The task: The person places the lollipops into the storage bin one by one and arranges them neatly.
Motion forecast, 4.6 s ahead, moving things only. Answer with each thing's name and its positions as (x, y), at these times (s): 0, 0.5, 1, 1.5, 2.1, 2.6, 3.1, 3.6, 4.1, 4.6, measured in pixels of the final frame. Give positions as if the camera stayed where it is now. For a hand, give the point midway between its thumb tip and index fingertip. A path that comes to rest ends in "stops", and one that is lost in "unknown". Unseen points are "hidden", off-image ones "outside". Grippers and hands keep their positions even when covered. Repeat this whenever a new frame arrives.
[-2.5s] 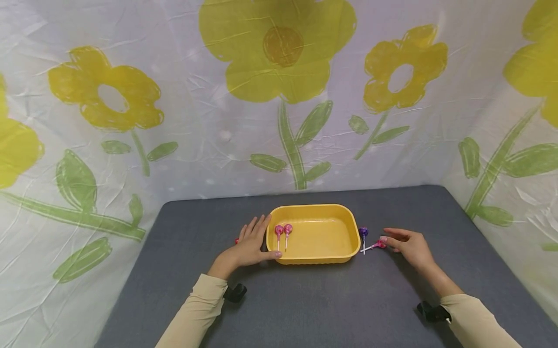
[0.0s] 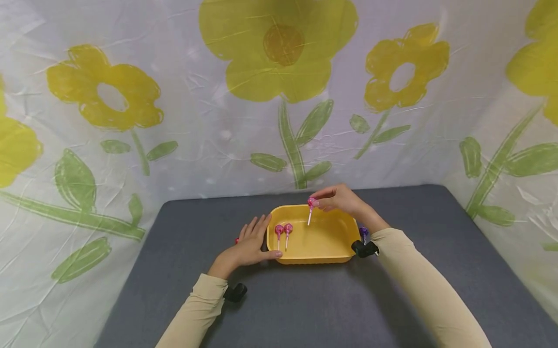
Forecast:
pink lollipop: (311, 206) (300, 212) (299, 215) (299, 216) (299, 220) (297, 223) (299, 228) stops
right hand: (307, 201) (295, 207) (295, 210) (293, 211) (293, 215) (292, 218) (293, 223) stops

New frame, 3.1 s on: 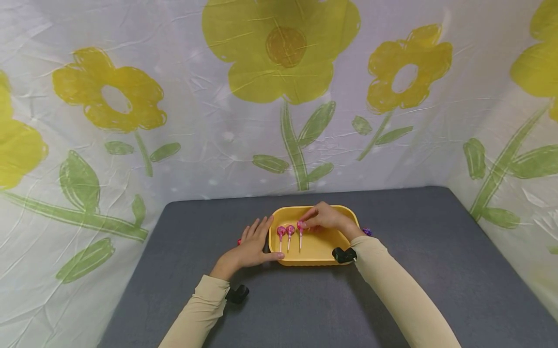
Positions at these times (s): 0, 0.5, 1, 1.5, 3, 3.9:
right hand: (295, 224) (295, 226) (294, 228) (294, 228) (304, 211) (353, 201)

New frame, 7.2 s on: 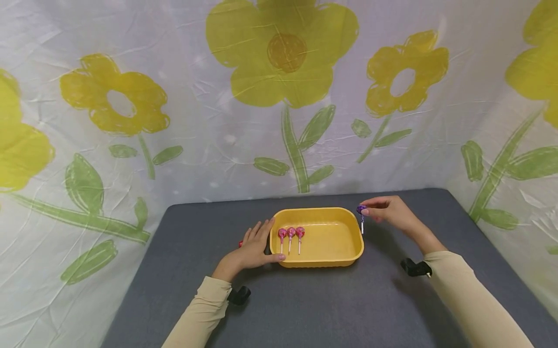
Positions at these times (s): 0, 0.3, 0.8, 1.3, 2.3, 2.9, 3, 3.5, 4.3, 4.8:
purple lollipop: (361, 212) (350, 207) (329, 202) (317, 205) (312, 220) (312, 228) (312, 228) (312, 231) stops
right hand: (356, 208) (344, 201) (324, 198) (312, 201) (307, 216) (307, 224) (306, 224) (306, 227) stops

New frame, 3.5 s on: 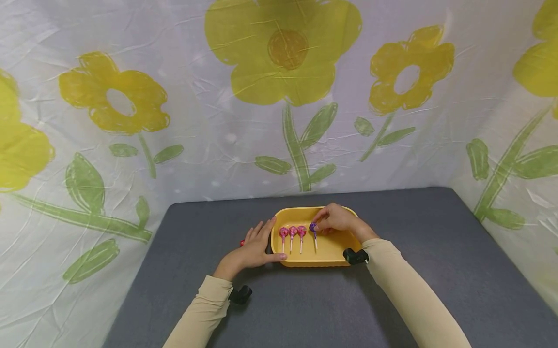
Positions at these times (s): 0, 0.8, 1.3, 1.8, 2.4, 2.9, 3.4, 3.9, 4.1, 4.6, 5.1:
right hand: (308, 226) (306, 228) (306, 229) (306, 229) (306, 228) (309, 223) (316, 214) (335, 217) (343, 222) (349, 232) unknown

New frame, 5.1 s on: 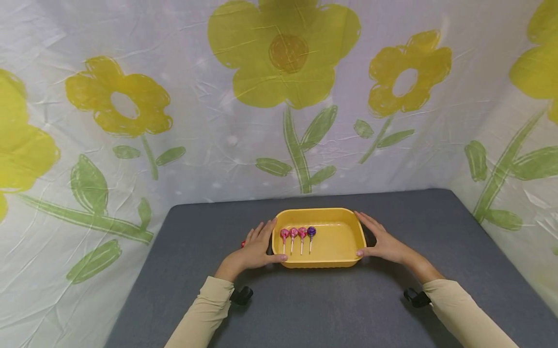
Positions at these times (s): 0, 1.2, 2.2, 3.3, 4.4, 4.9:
purple lollipop: hidden hidden (264, 236) (264, 236) (263, 226) (264, 215)
left hand: (277, 237) (277, 237) (253, 219) (262, 229) (260, 223) (261, 212)

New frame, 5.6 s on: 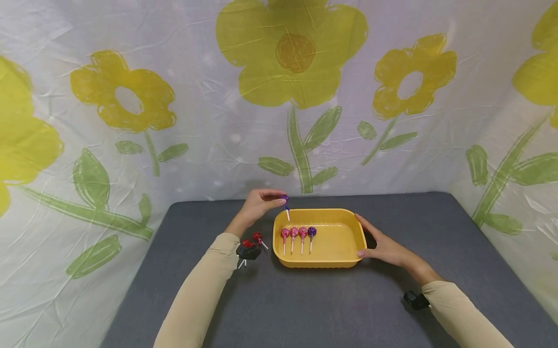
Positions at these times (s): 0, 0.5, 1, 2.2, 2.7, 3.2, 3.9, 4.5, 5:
purple lollipop: (286, 202) (305, 202) (316, 207) (323, 223) (323, 226) (323, 227) (325, 215) (324, 226) (323, 229)
left hand: (281, 198) (301, 198) (312, 204) (319, 220) (319, 222) (319, 222) (321, 211) (320, 221) (320, 225)

